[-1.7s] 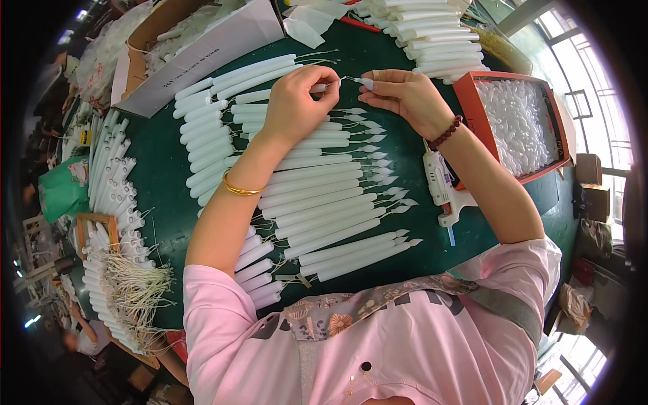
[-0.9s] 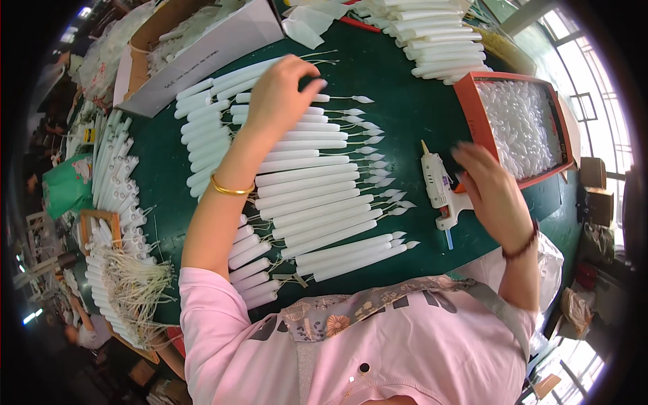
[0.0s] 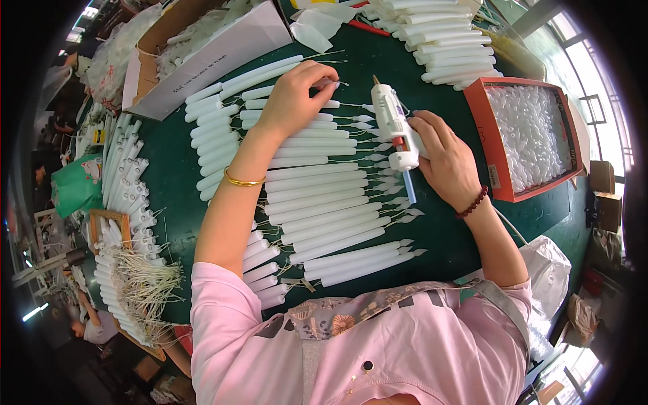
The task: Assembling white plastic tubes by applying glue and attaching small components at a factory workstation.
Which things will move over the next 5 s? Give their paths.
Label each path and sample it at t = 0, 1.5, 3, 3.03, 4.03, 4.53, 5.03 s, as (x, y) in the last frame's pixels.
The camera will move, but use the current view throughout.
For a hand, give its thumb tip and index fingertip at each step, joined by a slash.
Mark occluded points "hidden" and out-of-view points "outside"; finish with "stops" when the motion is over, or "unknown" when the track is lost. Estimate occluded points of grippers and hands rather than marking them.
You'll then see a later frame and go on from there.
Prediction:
white hot glue gun: (395, 130) (452, 180) (439, 188) (439, 188) (439, 188) (429, 163) (381, 127)
white plastic candle tube: (260, 78) (260, 78) (260, 78) (260, 78) (260, 78) (270, 80) (282, 83)
flame-shaped plastic tip: hidden hidden (378, 83) (377, 83) (356, 102) stops
left hand: (332, 85)/(333, 78) (337, 100)/(338, 90) (341, 91)/(341, 85) (342, 91)/(341, 85) (310, 76)/(310, 72) (312, 74)/(311, 66) (329, 83)/(327, 78)
right hand: (420, 152)/(412, 122) (475, 202)/(468, 176) (381, 84)/(380, 76) (379, 84)/(379, 77) (488, 211)/(471, 181) (453, 195)/(444, 158) (410, 148)/(402, 123)

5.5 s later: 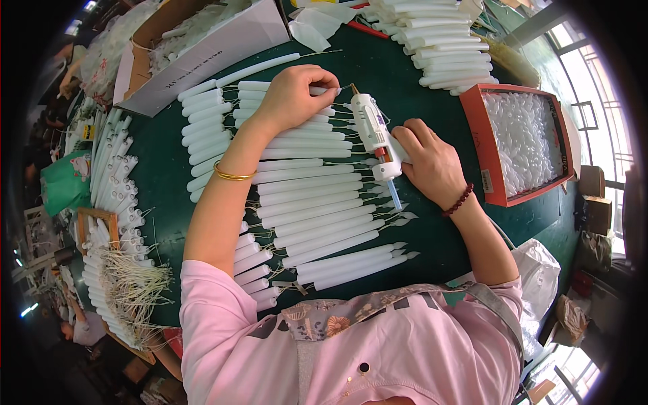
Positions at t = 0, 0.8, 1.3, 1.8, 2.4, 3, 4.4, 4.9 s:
white hot glue gun: (376, 137) (378, 136) (440, 178) (440, 178) (440, 178) (440, 178) (374, 122) (368, 128)
white plastic candle tube: (257, 68) (257, 68) (257, 68) (257, 68) (257, 68) (257, 68) (283, 74) (284, 77)
flame-shaped plastic tip: hidden hidden hidden (491, 89) (369, 85) (356, 86) hidden hidden
left hand: (336, 92)/(335, 88) (338, 90)/(336, 87) (331, 89)/(331, 87) (335, 92)/(336, 88) (337, 92)/(336, 89) (337, 92)/(337, 87) (328, 79)/(328, 70) (330, 83)/(331, 76)
right hand: (403, 158)/(395, 132) (407, 158)/(401, 133) (513, 115)/(508, 107) (500, 91)/(489, 82) (372, 82)/(368, 79) (366, 85)/(359, 73) (397, 145)/(391, 119) (397, 148)/(388, 126)

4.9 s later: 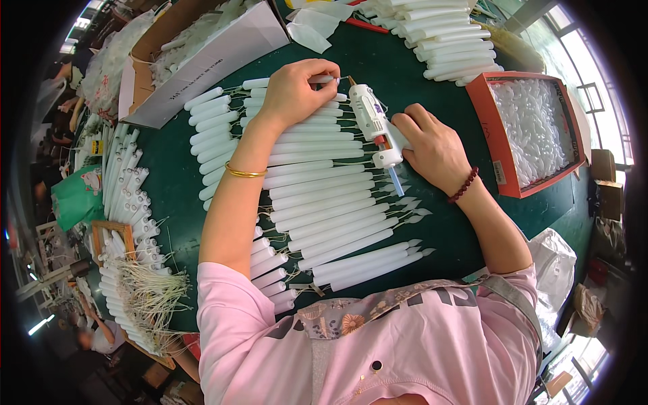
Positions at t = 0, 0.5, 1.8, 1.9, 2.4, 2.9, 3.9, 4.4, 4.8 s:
white hot glue gun: (376, 126) (375, 125) (457, 178) (457, 178) (457, 178) (457, 178) (451, 181) (492, 240) (555, 185)
white plastic candle tube: (288, 80) (287, 80) (282, 80) (287, 79) (284, 78) (285, 79) (296, 81) (359, 109) (359, 109)
flame-shaped plastic tip: hidden hidden (513, 96) (508, 83) (367, 66) (365, 66) (368, 77) stops
white candle tube with flame tip: (377, 272) (377, 272) (377, 272) (377, 272) (377, 272) (377, 272) (377, 272) (392, 264) (380, 276)
left hand: (333, 83)/(334, 76) (332, 83)/(333, 76) (325, 79)/(324, 71) (329, 77)/(328, 70) (333, 76)/(331, 71) (334, 77)/(333, 70) (324, 70)/(332, 54) (401, 268)/(412, 254) (398, 271)/(403, 264)
right hand: (406, 144)/(396, 122) (404, 143)/(397, 122) (509, 98)/(509, 87) (506, 86)/(507, 75) (374, 65)/(370, 58) (367, 66)/(367, 61) (482, 211)/(481, 184) (511, 273)/(516, 256) (552, 205)/(562, 197)

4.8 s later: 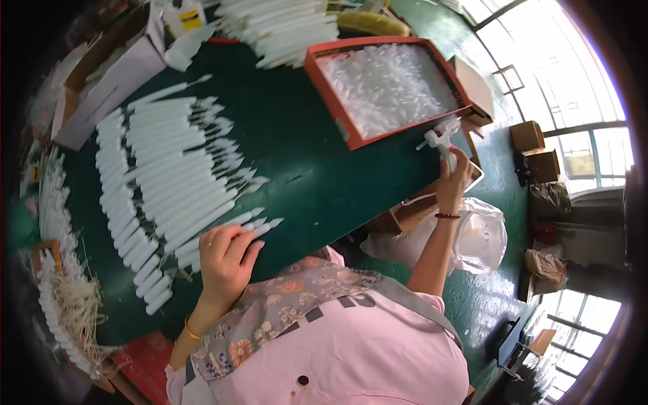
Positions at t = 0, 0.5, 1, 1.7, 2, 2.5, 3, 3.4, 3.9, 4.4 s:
white candle tube with flame tip: (235, 246) (227, 249) (222, 260) stops
white candle tube with flame tip: (218, 240) (218, 240) (214, 236) (212, 253) stops
white candle tube with flame tip: (214, 231) (214, 231) (210, 227) (206, 243) stops
white candle tube with flame tip: (200, 226) (200, 226) (200, 226) (205, 234) (209, 243) (209, 241) (212, 246) (213, 244) (219, 251) (219, 251)
white candle tube with flame tip: (200, 216) (200, 216) (200, 216) (200, 216) (200, 216) (200, 216) (200, 216) (200, 216) (203, 216) (208, 226)
left hand: (256, 242)/(253, 230) (258, 244)/(252, 231) (228, 231)/(227, 217) (237, 226)/(230, 212) (242, 236)/(234, 222) (238, 239)/(236, 225) (241, 242)/(239, 228) (243, 238)/(239, 225) (232, 212)/(225, 200) (240, 228)/(237, 208)
right hand: (444, 159)/(454, 147) (286, 233)/(275, 215) (277, 176)/(272, 168) (264, 206)/(261, 197) (264, 224)/(263, 209) (263, 224)/(263, 213) (266, 231)/(267, 219) (260, 230)/(263, 213) (272, 192)/(268, 184) (266, 215)/(260, 204)

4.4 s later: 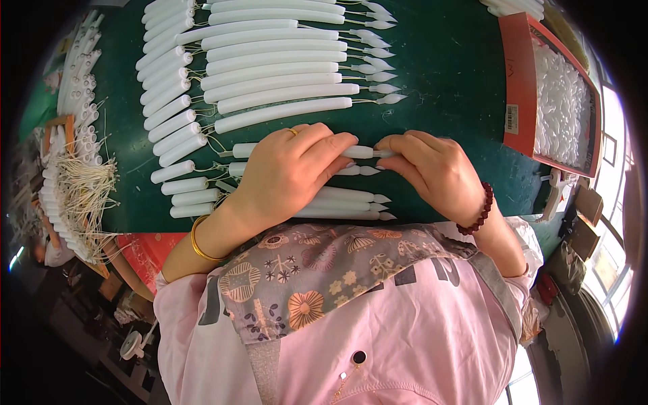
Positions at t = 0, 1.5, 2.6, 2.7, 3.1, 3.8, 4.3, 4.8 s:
white candle tube with flame tip: (303, 151) (314, 169) stops
white candle tube with flame tip: (283, 109) (301, 144) (297, 148) (297, 150) (306, 156) stops
white candle tube with flame tip: (289, 94) (289, 94) (289, 94) (289, 94) (295, 108) (294, 129) (296, 133) (299, 144)
white candle tube with flame tip: (272, 83) (272, 83) (272, 83) (272, 83) (272, 83) (272, 83) (272, 83) (287, 104)
left hand: (341, 163)/(353, 140) (337, 155)/(338, 135) (337, 159)/(340, 140) (339, 160)/(339, 140) (328, 112)/(324, 97) (332, 142)/(334, 128) (328, 139)/(324, 120) (329, 111)/(330, 94)
right hand: (385, 165)/(384, 148) (391, 147)/(390, 132) (374, 159)/(390, 142) (377, 154)/(391, 135) (380, 119)/(394, 109) (371, 150)/(392, 139) (372, 136)/(384, 116) (377, 112)/(386, 102)

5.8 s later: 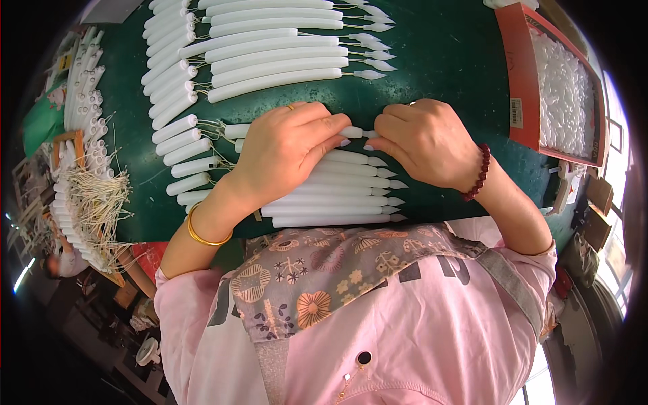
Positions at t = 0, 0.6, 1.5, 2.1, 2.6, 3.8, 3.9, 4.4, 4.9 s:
white candle tube with flame tip: (274, 80) (274, 80) (285, 106) (282, 118) (288, 115) stops
white candle tube with flame tip: (279, 68) (279, 68) (279, 68) (279, 68) (279, 68) (280, 92) (282, 91) (291, 106) (294, 106)
left hand: (341, 140)/(342, 126) (335, 130)/(331, 107) (327, 113)/(331, 94) (328, 124)/(339, 108) (321, 99)/(313, 77) (324, 97)/(333, 77) (325, 98)/(335, 78) (330, 114)/(333, 99) (335, 119)/(336, 105)
right hand: (372, 144)/(389, 135) (377, 110)/(388, 94) (360, 108)/(376, 98) (353, 128)/(375, 118) (383, 78)/(403, 59) (358, 100)/(363, 86) (359, 104)/(371, 90) (376, 119)/(391, 111) (377, 127)/(392, 118)

